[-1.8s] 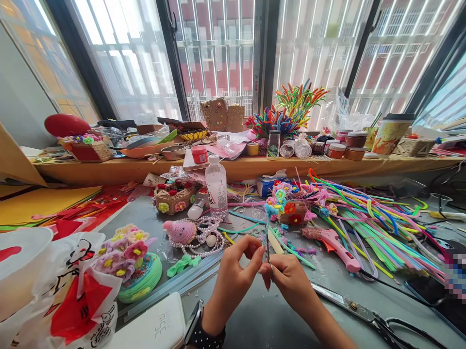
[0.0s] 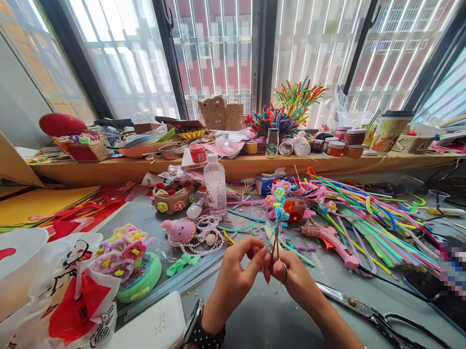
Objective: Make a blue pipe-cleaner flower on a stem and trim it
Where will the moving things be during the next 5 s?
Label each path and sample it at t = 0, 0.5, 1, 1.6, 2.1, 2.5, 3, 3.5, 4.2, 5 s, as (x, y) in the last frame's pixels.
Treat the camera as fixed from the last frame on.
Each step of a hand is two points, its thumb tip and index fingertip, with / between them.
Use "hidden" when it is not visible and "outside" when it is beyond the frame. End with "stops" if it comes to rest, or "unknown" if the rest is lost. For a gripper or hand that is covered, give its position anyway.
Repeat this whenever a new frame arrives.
blue pipe-cleaner flower with stem: (280, 214) (277, 214) (265, 222) (260, 220) (262, 221) (262, 220) (267, 220) (267, 220) (256, 216) (273, 216)
small silver scissors: (276, 248) (274, 246) (266, 253) (265, 252) (265, 253) (264, 253) (267, 252) stops
left hand: (267, 251)/(268, 260) (265, 249)/(266, 252) (261, 246)/(261, 257) (259, 245)/(258, 256) (259, 245)/(259, 255) (258, 245)/(261, 253) (259, 244)/(262, 255) (258, 244)/(262, 255) (253, 238)/(258, 250) (263, 245)/(263, 260)
right hand: (276, 263)/(272, 285) (265, 258)/(271, 284) (257, 270)/(268, 290) (253, 261)/(270, 289) (253, 267)/(269, 290) (254, 268)/(267, 293) (258, 267)/(264, 291) (255, 266)/(265, 290) (257, 262)/(266, 291) (260, 264)/(266, 290)

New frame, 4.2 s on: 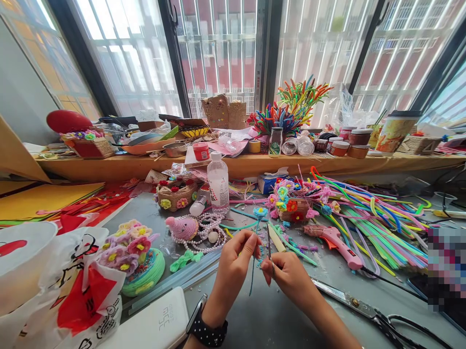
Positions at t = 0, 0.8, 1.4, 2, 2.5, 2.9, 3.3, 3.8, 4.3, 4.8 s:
blue pipe-cleaner flower with stem: (260, 214) (276, 215) (272, 213) (267, 210) (266, 211) (269, 211) (270, 212) (274, 215) (268, 211) (251, 200)
left hand: (256, 236)/(261, 248) (266, 243)/(266, 258) (266, 244)/(264, 259) (264, 244)/(263, 259) (266, 245)/(265, 261) (265, 245)/(265, 258) (265, 244)/(265, 260) (266, 245)/(266, 262) (264, 244)/(264, 260) (251, 234)/(254, 236)
right hand: (260, 259)/(268, 288) (264, 261)/(268, 288) (262, 266)/(268, 288) (257, 264)/(269, 290) (257, 263)/(269, 290) (261, 270)/(268, 294) (259, 268)/(267, 291) (264, 269)/(267, 293) (260, 265)/(269, 292) (261, 257)/(259, 273)

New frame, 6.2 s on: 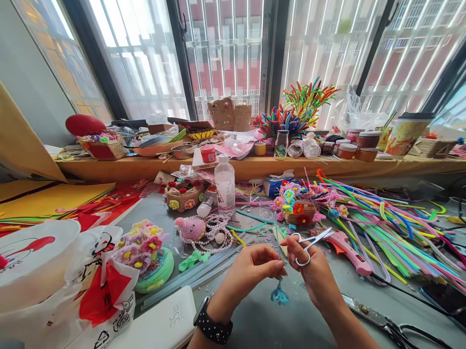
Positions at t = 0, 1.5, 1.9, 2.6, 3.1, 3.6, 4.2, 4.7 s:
blue pipe-cleaner flower with stem: (280, 293) (258, 282) (260, 280) (260, 282) (261, 279) stops
small silver scissors: (309, 244) (276, 261) (274, 260) (278, 256) stops
left hand: (286, 264)/(284, 268) (275, 248)/(275, 263) (277, 246)/(275, 262) (279, 250)/(277, 267) (279, 248)/(276, 262) (278, 249)/(271, 259) (279, 251)/(273, 261) (280, 252)/(271, 263)
right hand: (288, 239)/(284, 248) (279, 284)/(272, 300) (267, 278)/(272, 302) (273, 276)/(272, 299) (268, 269)/(280, 300) (279, 276)/(281, 292) (269, 273)/(275, 298) (273, 272)/(276, 298)

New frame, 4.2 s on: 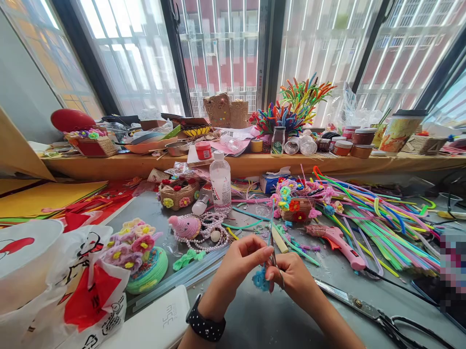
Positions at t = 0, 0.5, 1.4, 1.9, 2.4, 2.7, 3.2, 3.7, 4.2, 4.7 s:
blue pipe-cleaner flower with stem: (261, 278) (258, 278) (257, 267) (260, 269) (258, 273) (258, 269) (258, 272) (257, 270) (258, 273) (261, 275)

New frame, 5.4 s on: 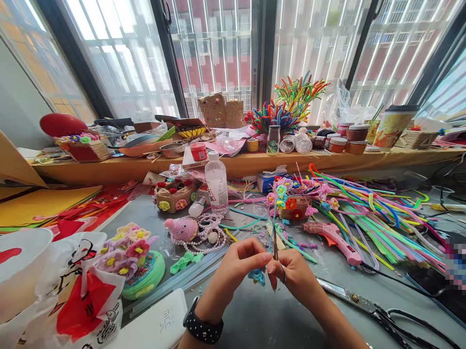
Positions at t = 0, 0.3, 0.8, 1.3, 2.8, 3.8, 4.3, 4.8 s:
blue pipe-cleaner flower with stem: (257, 275) (258, 276) (259, 275) (258, 274) (258, 277) (257, 275) (254, 292) (247, 293)
small silver scissors: (275, 246) (278, 244) (280, 242) (281, 241) (287, 231) (305, 238) (302, 242) (279, 241)
right hand: (266, 262)/(275, 295) (271, 261)/(275, 293) (281, 261)/(269, 280) (278, 254)/(271, 279) (276, 247)/(282, 280) (282, 236)/(273, 237) (274, 242)/(268, 252) (276, 254)/(265, 277)

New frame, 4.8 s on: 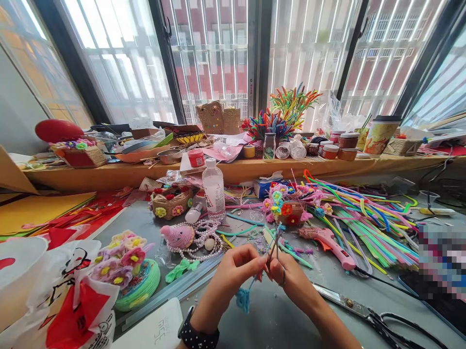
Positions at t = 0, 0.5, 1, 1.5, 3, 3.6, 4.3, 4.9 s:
blue pipe-cleaner flower with stem: (244, 298) (242, 299) (242, 296) (243, 299) (244, 299) (244, 297) (244, 298) (259, 301)
left hand: (270, 255)/(263, 270) (272, 261)/(260, 273) (268, 257)/(256, 269) (272, 264)/(260, 274) (270, 265)/(259, 274) (269, 260)/(258, 273) (270, 262)/(259, 274) (263, 250)/(266, 263)
right hand: (272, 258)/(261, 282) (271, 258)/(265, 283) (270, 256)/(271, 292) (274, 261)/(265, 277) (272, 257)/(268, 284) (272, 256)/(266, 286) (269, 256)/(271, 291) (266, 265)/(269, 308)

